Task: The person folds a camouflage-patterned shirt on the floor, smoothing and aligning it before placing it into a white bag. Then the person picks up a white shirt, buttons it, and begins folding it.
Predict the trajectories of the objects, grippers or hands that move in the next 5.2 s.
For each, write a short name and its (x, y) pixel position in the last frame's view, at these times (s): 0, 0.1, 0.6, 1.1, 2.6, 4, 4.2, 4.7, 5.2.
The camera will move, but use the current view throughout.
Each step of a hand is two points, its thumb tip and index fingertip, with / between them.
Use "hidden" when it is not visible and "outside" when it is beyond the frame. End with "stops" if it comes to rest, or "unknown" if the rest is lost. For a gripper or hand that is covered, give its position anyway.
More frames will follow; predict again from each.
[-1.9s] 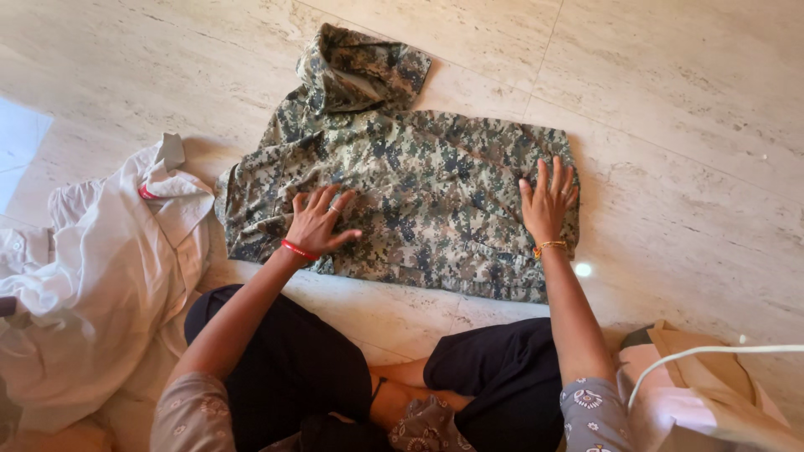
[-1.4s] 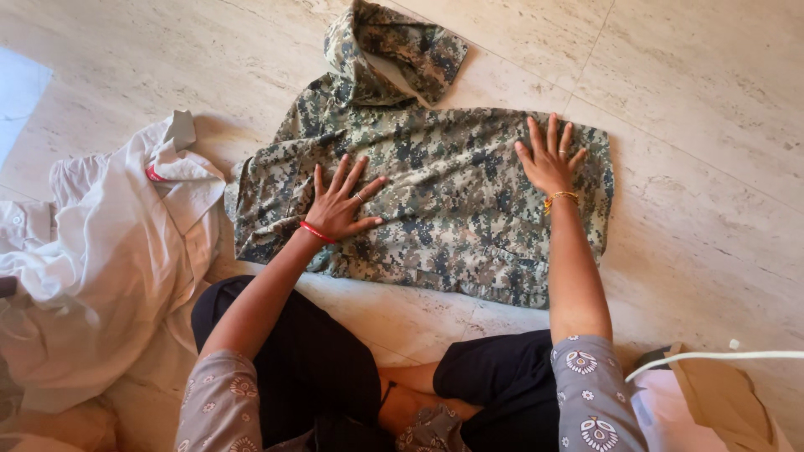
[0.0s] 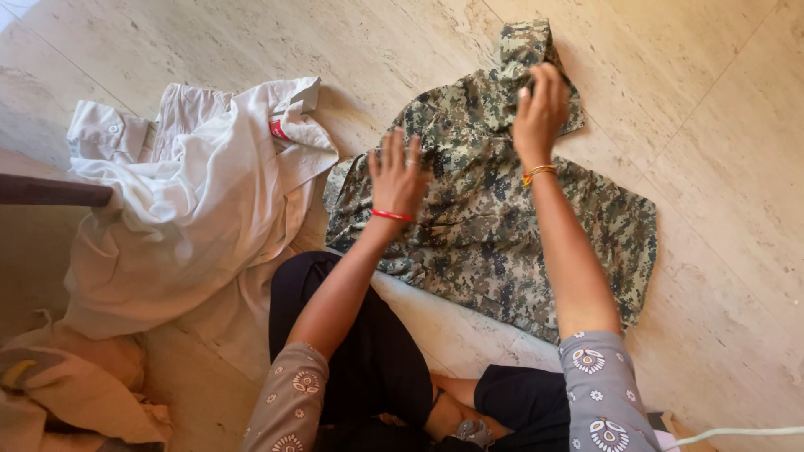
camouflage-patterned shirt: (490, 213) (491, 212) (484, 208) (503, 194) (522, 225) (501, 213) stops
left hand: (433, 175)/(415, 135) (387, 171)/(378, 144) (366, 175)/(352, 154) (365, 156)/(346, 148) (364, 171)/(342, 176) (400, 141)/(383, 130) (386, 116)/(377, 105) (428, 196)/(440, 153) (436, 234)/(455, 199)
right hand: (527, 87)/(533, 71) (484, 92)/(480, 74) (451, 78)/(454, 71) (575, 214)/(598, 203) (586, 287)/(616, 273) (532, 325)/(543, 298) (529, 331)/(540, 301) (523, 340)/(539, 301) (545, 315)/(568, 288)

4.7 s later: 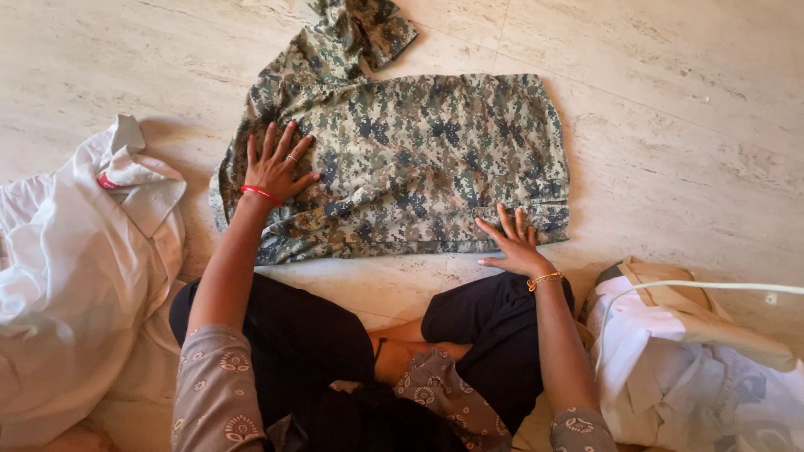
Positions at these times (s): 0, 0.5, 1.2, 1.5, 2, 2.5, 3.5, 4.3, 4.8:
camouflage-patterned shirt: (396, 157) (396, 157) (396, 157) (394, 151) (384, 177) (390, 173) (406, 192) (412, 184) (406, 182)
left hand: (318, 178)/(308, 135) (339, 209)/(340, 168) (352, 218)/(348, 173) (349, 210)/(346, 164) (290, 173)/(312, 161) (316, 181)/(290, 165) (296, 221)/(286, 215) (268, 149)/(263, 145) (252, 118)/(242, 120)
right hand: (479, 263)/(479, 221) (485, 230)/(497, 196) (379, 29)/outside (382, 10)/outside (389, 301)/(364, 304) (523, 108)/(531, 90) (528, 176)/(532, 167) (537, 170)/(549, 156) (498, 152)/(516, 126)

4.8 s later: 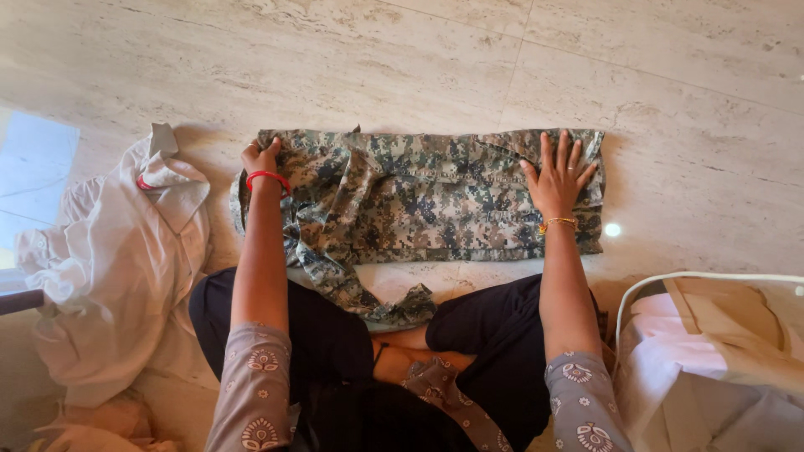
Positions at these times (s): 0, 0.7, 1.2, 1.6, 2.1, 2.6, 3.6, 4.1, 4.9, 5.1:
camouflage-patterned shirt: (425, 195) (422, 203) (416, 205) (371, 235) (380, 232) (409, 211) (410, 208) (395, 212) (422, 205) (421, 202)
left hand: (279, 136)/(271, 138) (285, 185)/(275, 173) (287, 196)/(295, 178) (295, 199)/(302, 183) (304, 200)/(312, 185) (338, 237)/(346, 231) (331, 236)/(343, 228) (320, 207)/(317, 203) (323, 194)/(317, 177) (304, 180)/(297, 172)
right hand: (523, 163)/(545, 134) (524, 194)/(525, 188) (411, 325)/(402, 295) outside outside/(466, 438) (507, 410)/(525, 362) (513, 397)/(530, 367) (560, 348)/(567, 337) (592, 176)/(613, 160) (596, 168)/(616, 155)

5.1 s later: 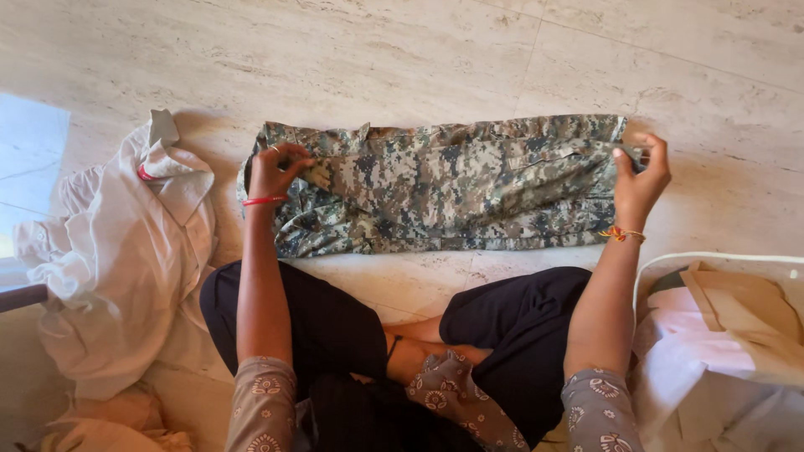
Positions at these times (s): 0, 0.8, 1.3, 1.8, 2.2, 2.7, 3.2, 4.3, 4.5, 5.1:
camouflage-patterned shirt: (436, 186) (455, 189) (455, 189) (455, 189) (455, 189) (455, 189) (440, 176) (440, 164) (441, 163) (449, 160)
left hand: (314, 161)/(306, 152) (411, 218)/(420, 182) (403, 217)/(388, 171) (431, 216)/(444, 204) (386, 177)/(348, 135) (310, 156)/(299, 141) (315, 177)/(308, 175) (338, 167)/(326, 165) (351, 177)/(344, 174) (277, 160)/(273, 158)
right hand: (618, 153)/(639, 139) (537, 172)/(564, 139) (545, 178)/(570, 148) (546, 180)/(573, 149) (544, 179)/(571, 148) (545, 175)/(574, 144) (397, 223)/(401, 204) (371, 201)/(373, 177) (368, 203)/(374, 176) (349, 214)/(351, 183)

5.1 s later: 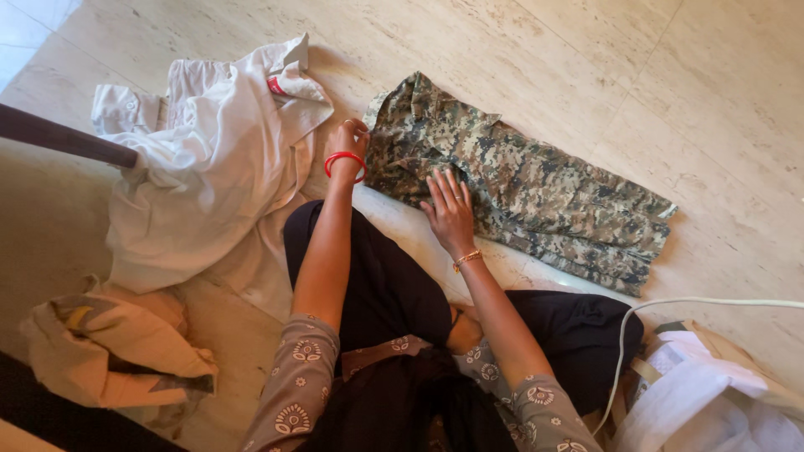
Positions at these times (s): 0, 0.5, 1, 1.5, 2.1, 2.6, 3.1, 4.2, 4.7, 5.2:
left hand: (367, 133)/(364, 131) (350, 144)/(341, 146) (449, 168)/(450, 127) (440, 147)/(427, 114) (514, 192)/(520, 150) (516, 186)/(524, 144) (501, 169)/(494, 124) (456, 175)/(451, 132) (448, 166)/(435, 122) (439, 140)/(433, 98)
right hand: (423, 203)/(433, 177) (439, 171)/(454, 144) (457, 183)/(475, 153) (552, 201)/(573, 181) (512, 189)/(527, 164) (579, 207)/(590, 178) (575, 206)/(595, 180) (498, 201)/(521, 175) (572, 215)/(595, 200) (574, 214)/(596, 200)

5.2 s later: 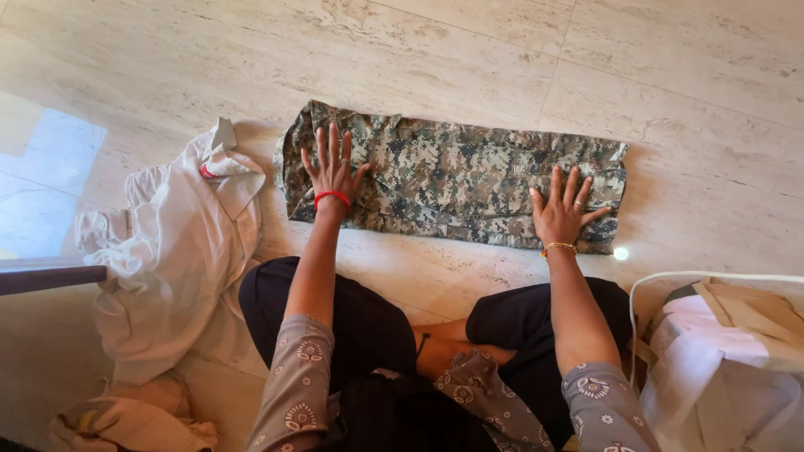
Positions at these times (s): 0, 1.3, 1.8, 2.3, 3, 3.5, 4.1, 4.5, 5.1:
camouflage-patterned shirt: (452, 180) (449, 175) (447, 183) (421, 184) (408, 182) (408, 176) (406, 181) (429, 212) (412, 204)
left hand: (368, 165)/(346, 130) (492, 254)/(495, 209) (521, 267)/(530, 224) (468, 190)/(479, 180) (469, 211)/(454, 199) (489, 194)/(491, 159) (486, 194)/(475, 158) (498, 237)/(503, 212) (446, 206)/(464, 204)
right hand: (533, 191)/(557, 168) (589, 193)/(610, 200) (587, 205)/(590, 202) (500, 201)/(522, 165) (474, 220)/(484, 189) (469, 227)/(482, 195) (516, 198)/(517, 198) (531, 247)/(558, 228) (471, 199)/(481, 172)

